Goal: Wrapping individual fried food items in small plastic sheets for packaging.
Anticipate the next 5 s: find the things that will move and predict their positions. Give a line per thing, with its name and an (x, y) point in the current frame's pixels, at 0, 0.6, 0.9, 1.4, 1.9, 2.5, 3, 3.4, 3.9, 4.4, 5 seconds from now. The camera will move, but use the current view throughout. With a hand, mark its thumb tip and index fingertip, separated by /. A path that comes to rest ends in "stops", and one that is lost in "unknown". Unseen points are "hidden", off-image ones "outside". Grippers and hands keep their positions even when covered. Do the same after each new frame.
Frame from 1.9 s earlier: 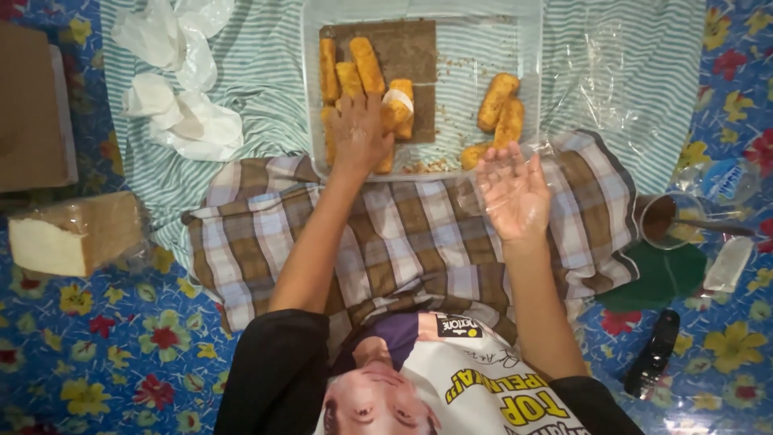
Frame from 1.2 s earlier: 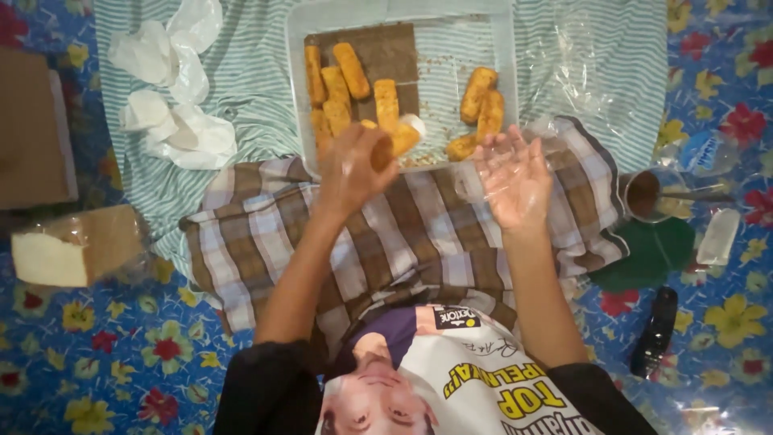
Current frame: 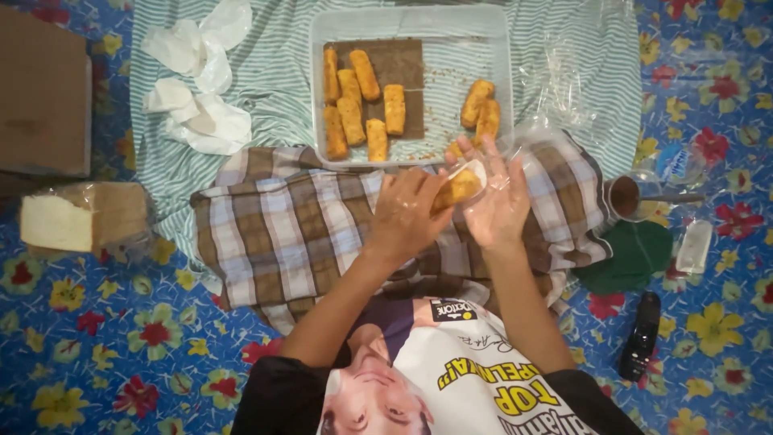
breaded fried roll in white paper liner: (458, 187) (479, 176) (472, 183) (471, 181) (478, 181) (482, 181) (486, 164) (483, 159) (476, 171) (474, 175) (466, 167)
small clear plastic wrapper: (498, 163) (502, 163) (506, 164) (501, 162) (503, 165) (495, 171) (490, 165) (484, 163) (477, 177) (468, 185) (459, 182)
left hand: (456, 205)/(447, 178) (478, 198)/(471, 168) (457, 219)/(448, 170) (450, 208)/(449, 184) (450, 212)/(447, 191) (445, 213)/(444, 199) (450, 198)/(438, 174) (445, 191)/(441, 181) (441, 204)/(441, 210) (439, 206)/(432, 192) (435, 191)/(428, 194)
right hand: (523, 160)/(487, 136) (494, 159)/(489, 137) (506, 157)/(496, 136) (483, 168)/(481, 135) (517, 168)/(490, 132) (498, 165)/(498, 127) (463, 181)/(473, 147) (462, 192)/(468, 156) (525, 147)/(483, 125) (492, 161)/(492, 125) (450, 176)/(463, 144)

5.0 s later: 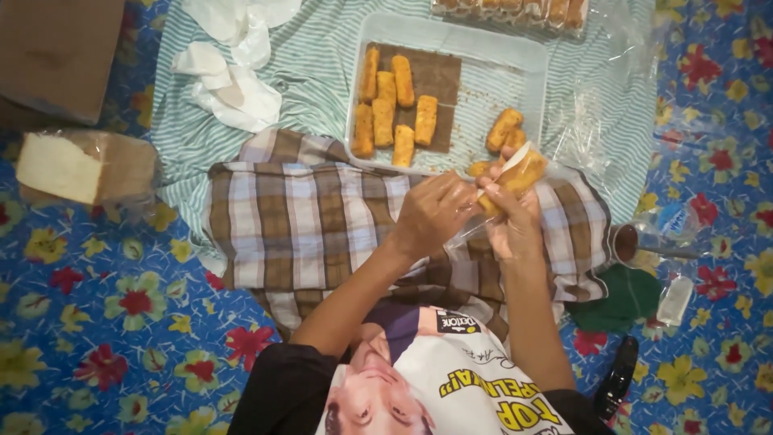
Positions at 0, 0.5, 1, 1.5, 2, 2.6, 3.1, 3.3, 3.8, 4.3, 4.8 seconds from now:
breaded fried roll in white paper liner: (512, 179) (515, 178) (510, 196) (484, 238) (464, 214) (457, 210) (458, 212) (460, 215) (465, 221) (462, 234) (453, 220)
small clear plastic wrapper: (502, 192) (505, 192) (507, 209) (484, 243) (471, 219) (463, 214) (465, 216) (466, 218) (470, 226) (468, 237) (459, 224)
left hand: (484, 196)/(474, 199) (488, 203)/(473, 197) (455, 211)/(438, 209) (478, 222)/(484, 196) (450, 200)/(449, 193) (437, 191)/(435, 197) (436, 198)/(431, 202) (436, 200)/(430, 198) (432, 192)/(436, 194) (463, 256)/(472, 220) (451, 227)/(450, 202)
right hand: (490, 186)/(505, 158) (491, 188)/(504, 162) (492, 221)/(489, 183) (480, 268)/(465, 246) (472, 229)/(469, 197) (472, 207)/(481, 217) (471, 213)/(488, 222) (470, 215)/(487, 222) (484, 219)/(497, 225) (482, 230)/(490, 234) (480, 215)/(472, 230)

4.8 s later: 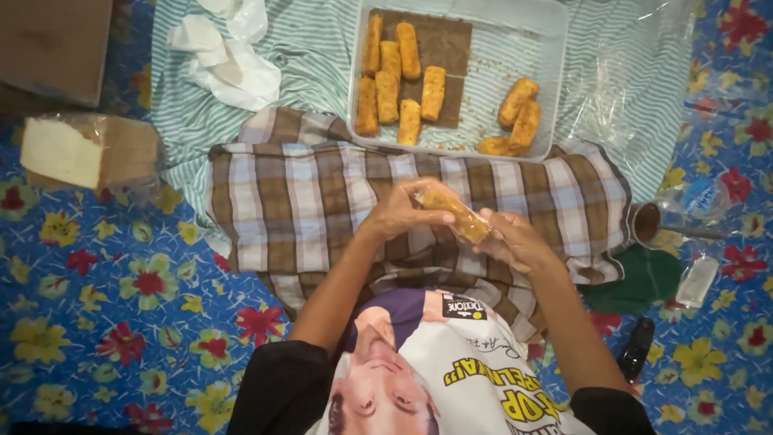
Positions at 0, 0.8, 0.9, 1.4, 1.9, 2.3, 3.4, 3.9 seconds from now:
breaded fried roll in white paper liner: (455, 214) (445, 215) (445, 216) (451, 227) (468, 219) (493, 215) (501, 206) (539, 173)
small clear plastic wrapper: (461, 219) (449, 221) (448, 221) (452, 231) (468, 228) (493, 219) (500, 211) (525, 185)
left hand: (452, 223)/(452, 196) (448, 233)/(448, 210) (448, 234)/(449, 212) (446, 225)/(441, 205) (436, 167)/(433, 167) (441, 156)/(439, 122) (445, 180)/(441, 178) (459, 201)/(462, 191)
right hand: (485, 208)/(477, 224) (455, 228)/(458, 188) (443, 242)/(447, 198) (443, 258)/(444, 217) (454, 251)/(458, 215) (478, 231)/(479, 205) (495, 219)/(490, 191) (540, 201)/(541, 158)

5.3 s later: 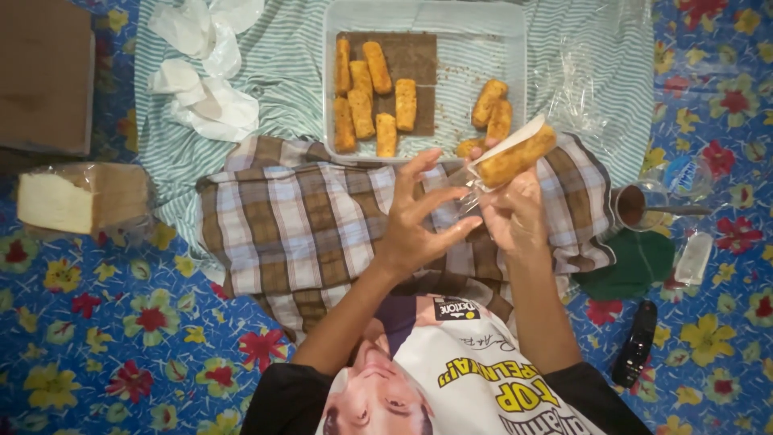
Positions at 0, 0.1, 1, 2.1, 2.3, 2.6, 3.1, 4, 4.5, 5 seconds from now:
breaded fried roll in white paper liner: (513, 155) (512, 156) (506, 164) (504, 160) (511, 160) (510, 164) (524, 162) (506, 163) (500, 169) (497, 173)
small clear plastic wrapper: (505, 163) (504, 164) (501, 169) (498, 165) (502, 167) (503, 172) (513, 171) (502, 167) (497, 173) (495, 175)
left hand: (481, 219)/(465, 192) (471, 204)/(467, 194) (470, 205)/(463, 178) (458, 198)/(468, 198) (450, 211)/(456, 213) (462, 202)/(456, 199) (464, 209)/(453, 196) (468, 204)/(466, 188) (465, 202)/(460, 201) (458, 202)/(448, 199)
right hand: (490, 202)/(519, 141) (485, 203)/(516, 144) (472, 199)/(499, 156) (466, 189)/(500, 159) (470, 191)/(510, 151) (467, 201)/(512, 155) (481, 194)/(526, 147) (466, 192)/(503, 156) (465, 202)/(503, 160) (461, 207)/(498, 166)

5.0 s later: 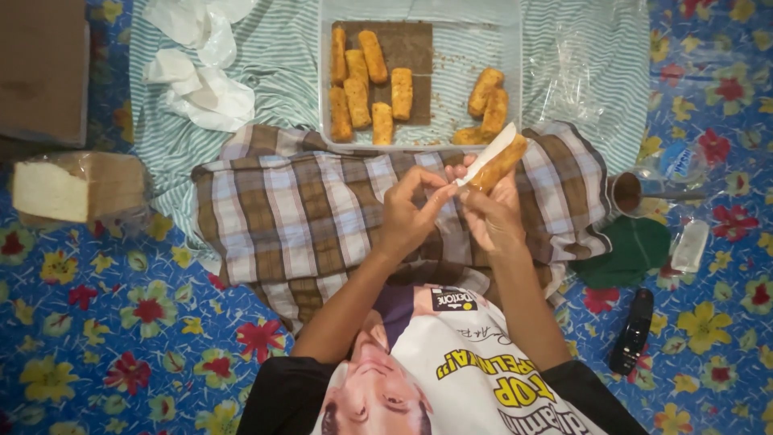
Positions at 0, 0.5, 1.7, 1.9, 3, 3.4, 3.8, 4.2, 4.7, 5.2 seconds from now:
breaded fried roll in white paper liner: (495, 161) (492, 159) (460, 189) (455, 192) (437, 212) (436, 206) (438, 204) (455, 167) (447, 175) (442, 180)
small clear plastic wrapper: (493, 163) (489, 162) (460, 190) (455, 192) (435, 207) (435, 201) (437, 199) (454, 164) (446, 172) (441, 178)
left hand: (456, 191)/(446, 187) (450, 191)/(449, 182) (447, 197)/(432, 191) (440, 189)/(426, 184) (434, 193)/(426, 167) (451, 206)/(434, 164) (426, 168)/(423, 148) (425, 151)/(422, 139) (445, 174)/(429, 146) (447, 191)/(434, 152)
right hand: (460, 196)/(496, 154) (494, 160)/(485, 154) (450, 204)/(442, 182) (447, 208)/(440, 184) (428, 246)/(431, 196) (421, 243)/(425, 203) (427, 240)/(427, 200) (444, 199)/(448, 169) (438, 208)/(438, 172) (439, 219)/(434, 183)

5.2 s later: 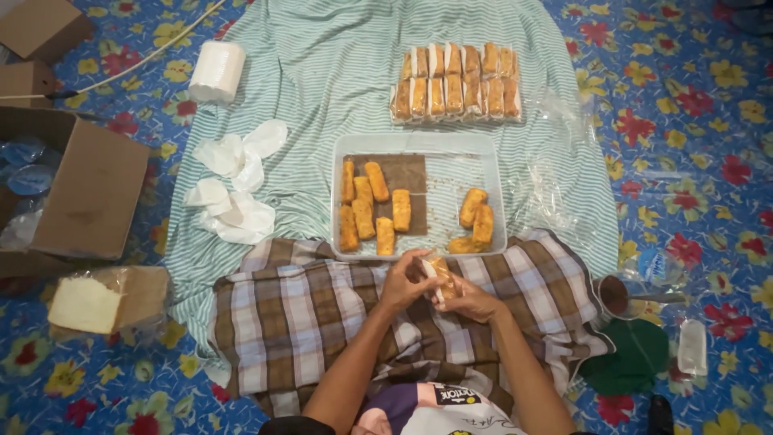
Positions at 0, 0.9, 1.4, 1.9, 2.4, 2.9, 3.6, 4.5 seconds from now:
breaded fried roll in white paper liner: (438, 275) (442, 288) (442, 288) (440, 289) (436, 291) (434, 295) (443, 289) (443, 288)
small clear plastic wrapper: (437, 273) (441, 285) (441, 285) (438, 285) (433, 286) (433, 290) (441, 285) (442, 287)
left hand: (443, 284)/(429, 252) (426, 274)/(423, 268) (426, 276)/(425, 266) (434, 285)/(424, 265) (443, 288)/(420, 256) (435, 278)/(413, 252) (425, 276)/(425, 261) (426, 278)/(425, 274)
right hand: (439, 311)/(432, 278) (445, 317)/(437, 295) (445, 316)/(439, 293) (441, 322)/(433, 290) (432, 323)/(427, 291) (431, 325)/(426, 288) (441, 317)/(436, 292) (441, 317)/(436, 294)

